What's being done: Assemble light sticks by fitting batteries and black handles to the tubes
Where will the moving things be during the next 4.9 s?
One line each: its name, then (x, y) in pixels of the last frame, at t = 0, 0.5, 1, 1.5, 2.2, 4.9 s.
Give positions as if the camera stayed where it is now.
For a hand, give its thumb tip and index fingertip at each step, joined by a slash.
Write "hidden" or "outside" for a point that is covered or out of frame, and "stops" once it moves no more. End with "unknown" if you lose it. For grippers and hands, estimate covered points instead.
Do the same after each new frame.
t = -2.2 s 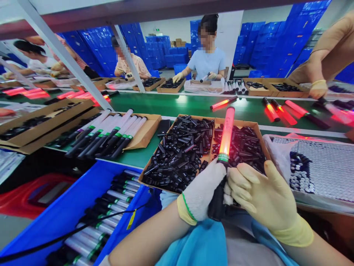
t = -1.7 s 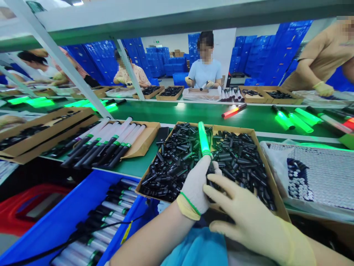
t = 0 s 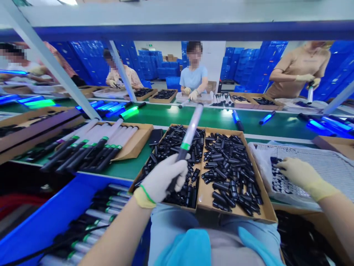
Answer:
light stick with black handle: (185, 147) (227, 164) (223, 165) (215, 164) (226, 167) (219, 164)
small purple battery: hidden (250, 197) (232, 203) (222, 191) (225, 194) hidden
left hand: (187, 160)/(188, 159) (227, 171)/(236, 176) (221, 172)/(228, 172) (215, 172)/(223, 173) (226, 171)/(235, 176) (220, 169)/(229, 173)
right hand: (281, 162)/(278, 166) (260, 194)/(256, 188) (240, 204)/(235, 202) (231, 205)/(223, 200) (274, 161)/(277, 161) (259, 173)/(259, 170)

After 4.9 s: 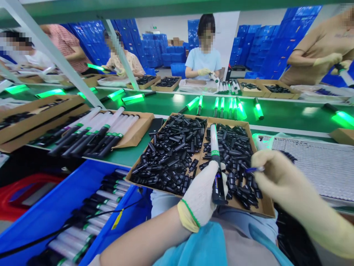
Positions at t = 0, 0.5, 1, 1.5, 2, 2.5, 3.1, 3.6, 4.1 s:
light stick with black handle: (215, 157) (202, 155) (179, 154) (177, 156) (178, 155) (152, 145) (153, 145) (182, 148) (191, 149)
small purple battery: (254, 170) (205, 184) (177, 184) (168, 180) (159, 176) (151, 173) (152, 171) hidden hidden
black battery cover: hidden hidden hidden hidden hidden hidden hidden (182, 179) (187, 191)
left hand: (216, 162)/(225, 167) (199, 163)/(205, 162) (175, 161)/(185, 161) (172, 165)/(176, 164) (174, 166)/(178, 164) (145, 153)/(156, 151) (146, 154)/(158, 151) (175, 159)/(188, 158) (191, 164)/(192, 158)
right hand: (259, 169)/(259, 165) (212, 183)/(201, 176) (184, 189)/(173, 181) (180, 178)/(176, 176) (178, 187)/(177, 185) (190, 164)/(189, 165) (181, 157)/(180, 155) (184, 174)/(182, 171) (193, 180)/(198, 149)

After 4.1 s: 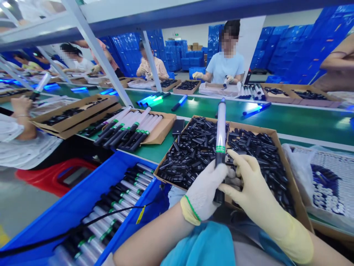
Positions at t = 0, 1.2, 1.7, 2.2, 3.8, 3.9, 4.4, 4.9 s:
light stick with black handle: (221, 151) (201, 106) (201, 106) (201, 106) hidden hidden hidden hidden
light stick with black handle: hidden hidden hidden (186, 122) (255, 160) (256, 161) (246, 160) (246, 157)
left hand: (225, 165)/(224, 160) (137, 142)/(135, 143) unknown

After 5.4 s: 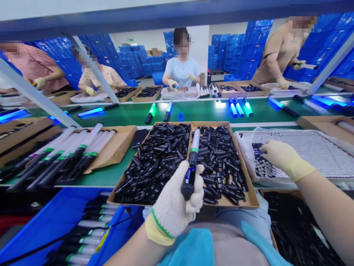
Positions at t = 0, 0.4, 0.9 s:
light stick with black handle: (194, 154) (203, 159) (197, 158)
small purple battery: hidden (244, 154) (197, 194)
left hand: (187, 164)/(202, 167) (198, 171)/(214, 175) (195, 174)/(206, 189)
right hand: (263, 151)/(263, 155) (248, 151)/(247, 147) (203, 193)/(193, 185)

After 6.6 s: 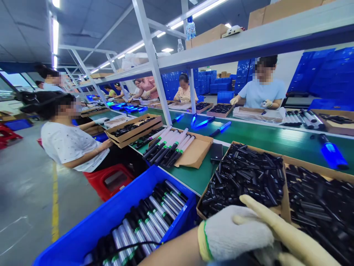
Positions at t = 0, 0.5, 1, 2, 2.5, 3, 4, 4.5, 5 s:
light stick with black handle: hidden hidden (236, 137) outside outside outside outside (346, 216) (340, 227)

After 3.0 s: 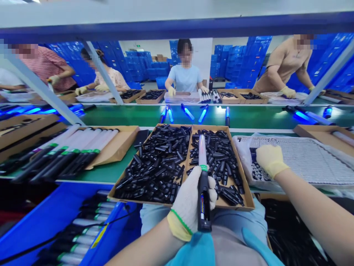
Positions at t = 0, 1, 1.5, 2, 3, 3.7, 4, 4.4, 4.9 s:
light stick with black handle: (203, 171) (200, 167) (186, 157) (187, 165) (137, 173) (137, 174) (125, 172) (121, 174) (134, 170)
small purple battery: hidden hidden hidden (231, 174) (136, 208) (130, 208) (132, 202) (128, 204) (138, 202)
left hand: (201, 168)/(212, 177) (198, 166)/(208, 174) (184, 156)/(194, 162) (185, 165)/(198, 174) (135, 178)/(143, 177) (133, 181)/(142, 178) (122, 175)/(132, 168) (118, 176)/(129, 170) (132, 172)/(144, 172)
right hand: (254, 153)/(259, 154) (202, 202)/(199, 203) unknown

